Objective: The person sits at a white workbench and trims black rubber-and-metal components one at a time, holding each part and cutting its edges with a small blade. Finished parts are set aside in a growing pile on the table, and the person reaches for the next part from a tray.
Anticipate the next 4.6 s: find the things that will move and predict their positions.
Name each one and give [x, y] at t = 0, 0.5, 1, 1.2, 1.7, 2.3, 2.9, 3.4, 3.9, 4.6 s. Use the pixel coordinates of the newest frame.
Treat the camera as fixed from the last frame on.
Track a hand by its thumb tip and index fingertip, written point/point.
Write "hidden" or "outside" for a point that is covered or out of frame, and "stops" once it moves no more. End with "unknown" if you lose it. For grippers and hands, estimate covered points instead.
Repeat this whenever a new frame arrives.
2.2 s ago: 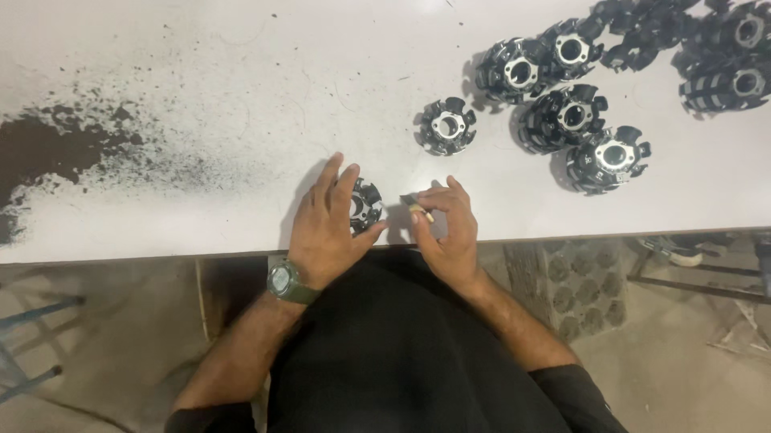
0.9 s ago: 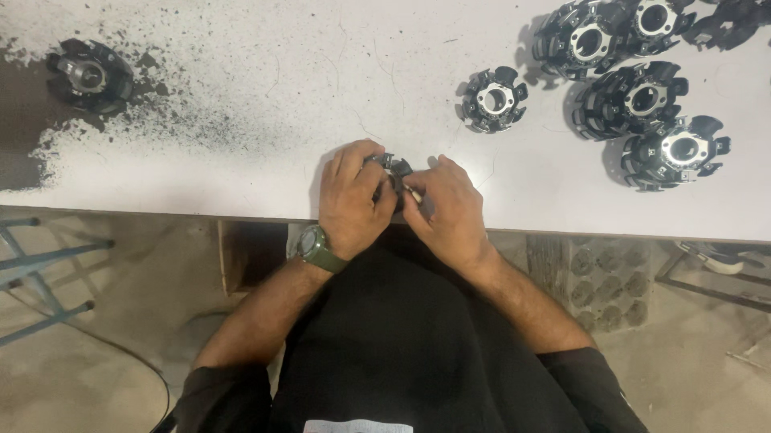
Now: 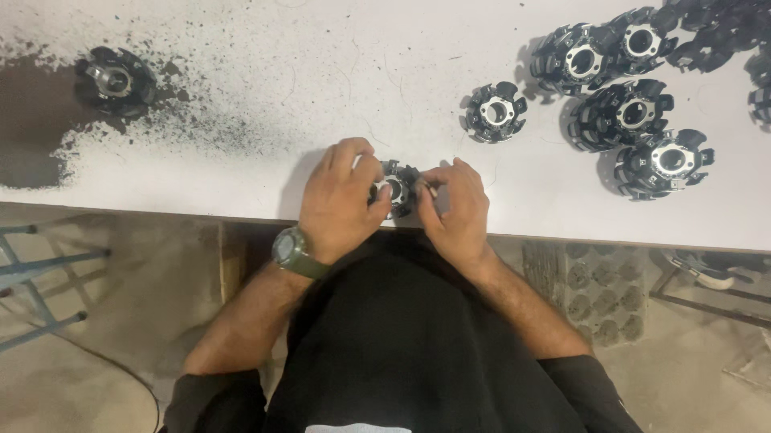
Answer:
small trimming blade: [426, 186] [423, 187] [423, 185] [420, 200] [418, 199] [411, 191] [415, 189] [505, 118] [486, 175] [441, 208]
black toothed ring with metal hub: [390, 189] [390, 188] [393, 193] [393, 195] [397, 196] [398, 198] [405, 195] [485, 125] [493, 122] [493, 122]
black toothed ring with metal hub: [114, 82] [114, 82] [114, 82] [114, 82] [114, 82] [114, 82] [114, 82] [126, 75] [354, 161] [404, 200]
left hand: [380, 187]/[371, 171] [384, 180]/[386, 167] [389, 188]/[392, 173] [386, 180]/[386, 171] [387, 186]/[386, 176] [383, 195]/[384, 183] [397, 201]/[397, 187] [181, 70]/[42, 2] [369, 194]/[354, 112] [404, 200]/[401, 188]
right hand: [424, 187]/[426, 179] [416, 188]/[423, 177] [417, 187]/[421, 172] [411, 203]/[415, 192] [411, 201]/[414, 191] [409, 202]/[409, 193] [416, 199]/[418, 191] [499, 120]/[505, 115] [486, 184]/[495, 174] [434, 207]/[442, 197]

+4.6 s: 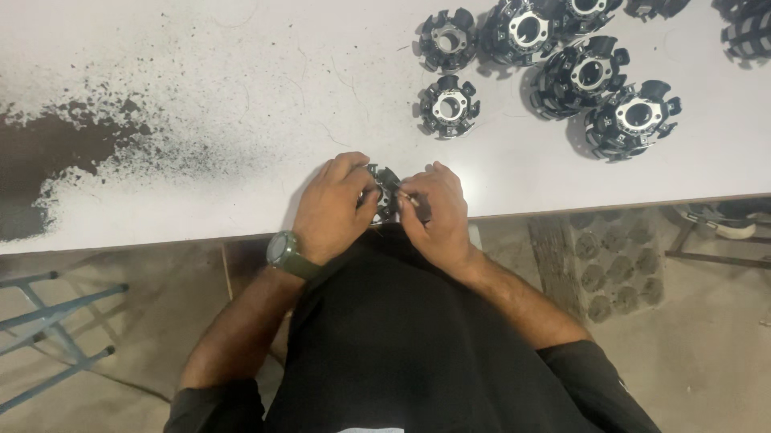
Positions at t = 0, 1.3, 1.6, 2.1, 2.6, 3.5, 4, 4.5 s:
small trimming blade: [410, 198] [402, 199] [401, 199] [404, 197] [395, 198] [399, 185] [395, 182] [384, 193]
left hand: [374, 196]/[368, 185] [372, 192]/[368, 187] [375, 201]/[372, 193] [373, 193]/[367, 191] [373, 191]/[367, 191] [369, 179]/[368, 171] [362, 187]/[362, 179] [357, 192]/[357, 181]
right hand: [403, 199]/[408, 188] [394, 199]/[397, 188] [392, 201]/[396, 188] [396, 198]/[400, 187] [391, 199]/[391, 189] [391, 185]/[396, 177] [388, 187]/[392, 176] [383, 205]/[383, 190]

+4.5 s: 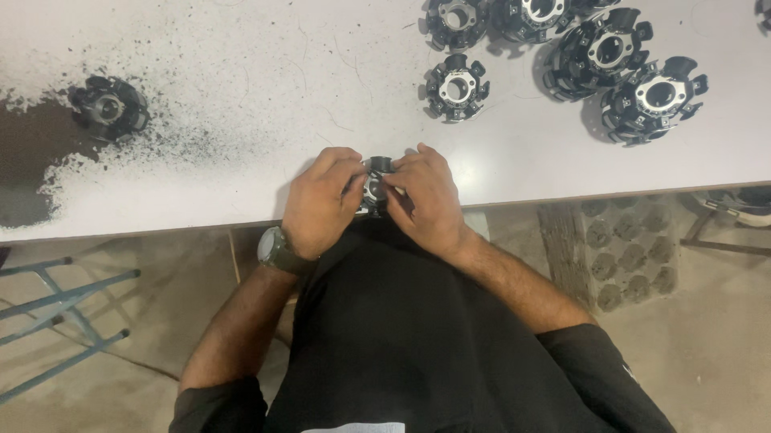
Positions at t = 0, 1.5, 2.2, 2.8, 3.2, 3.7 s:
small trimming blade: [388, 180] [448, 139] [415, 183] [403, 192] stops
black toothed ring with metal hub: [373, 186] [431, 82] stops
black toothed ring with metal hub: [108, 108] [253, 166] [380, 182] [371, 184] stops
left hand: [360, 179]/[361, 167] [290, 200]/[251, 109] [375, 183]/[376, 164] [374, 188]/[373, 176] [379, 184]/[377, 177] [377, 186]/[372, 182]
right hand: [387, 192]/[387, 177] [453, 148]/[461, 136] [414, 185]/[420, 172] [397, 194]/[399, 181] stops

